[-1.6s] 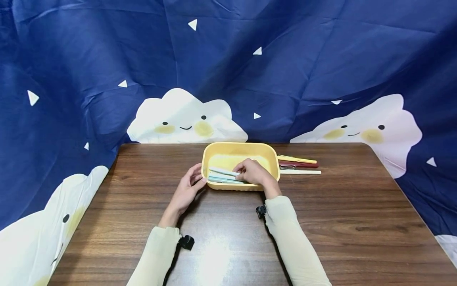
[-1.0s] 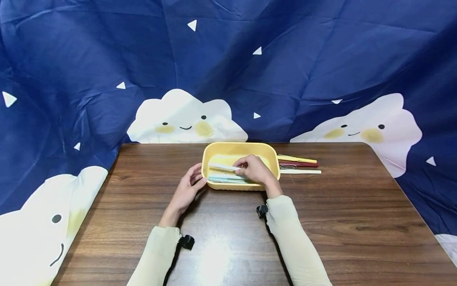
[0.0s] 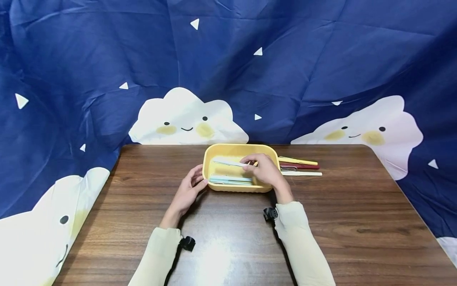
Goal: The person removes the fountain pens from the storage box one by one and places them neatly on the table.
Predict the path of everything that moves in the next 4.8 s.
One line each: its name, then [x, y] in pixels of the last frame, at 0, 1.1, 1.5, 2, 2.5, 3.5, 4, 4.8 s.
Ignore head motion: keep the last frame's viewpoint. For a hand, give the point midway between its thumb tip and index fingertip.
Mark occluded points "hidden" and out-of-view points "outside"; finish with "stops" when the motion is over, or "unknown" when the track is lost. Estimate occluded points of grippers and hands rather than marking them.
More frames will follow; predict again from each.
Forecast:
pale blue-white fountain pen: [233, 164] [257, 164] [269, 163] [283, 163] [291, 166] [300, 173] stops
right hand: [247, 166] [272, 165] [283, 164] [298, 166] [305, 169] [315, 177] stops

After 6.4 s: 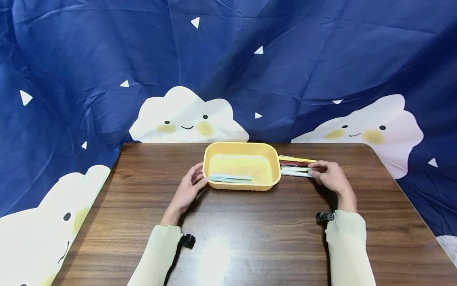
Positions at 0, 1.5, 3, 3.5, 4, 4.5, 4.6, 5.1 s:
right hand: [314, 170] [288, 156] [250, 163] [244, 168] [244, 176] stops

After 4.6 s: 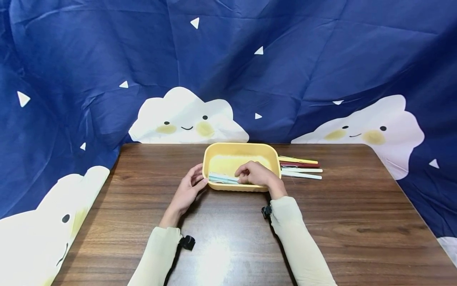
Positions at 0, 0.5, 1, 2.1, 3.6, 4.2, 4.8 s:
pale mint fountain pen: [228, 177] [227, 177] [228, 177] [239, 169] [262, 165] [270, 164] [279, 165]
right hand: [242, 179] [243, 179] [243, 177] [254, 171] [278, 168] [286, 168] [295, 168]

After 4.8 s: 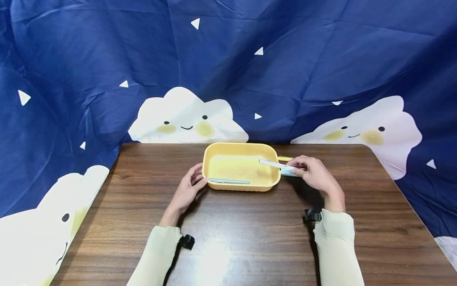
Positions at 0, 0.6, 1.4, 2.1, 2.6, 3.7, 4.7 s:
pale mint fountain pen: [278, 165] [289, 167] [299, 171] [300, 177] stops
right hand: [294, 168] [305, 170] [315, 175] [315, 180] [314, 179] stops

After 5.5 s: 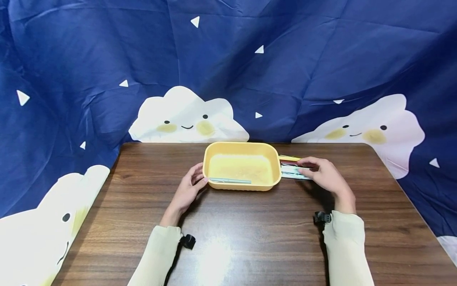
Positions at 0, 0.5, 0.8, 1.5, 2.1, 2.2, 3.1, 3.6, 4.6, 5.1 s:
right hand: [303, 167] [293, 161] [287, 160] [272, 161] [261, 163] [261, 164] [251, 166] [244, 173] [244, 180] [245, 179]

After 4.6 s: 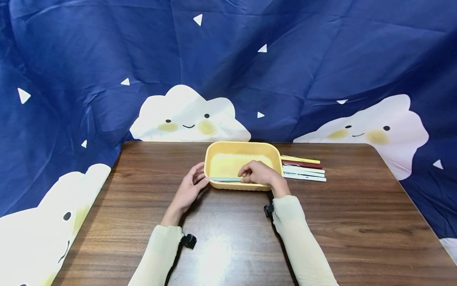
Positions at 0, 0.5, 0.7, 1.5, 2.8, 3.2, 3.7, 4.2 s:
light teal fountain pen: [231, 180] [231, 179] [231, 177] [234, 174] [242, 169] [250, 168] [258, 167] [266, 169]
right hand: [246, 180] [247, 179] [247, 178] [249, 176] [260, 170] [267, 170] [276, 170] [283, 171]

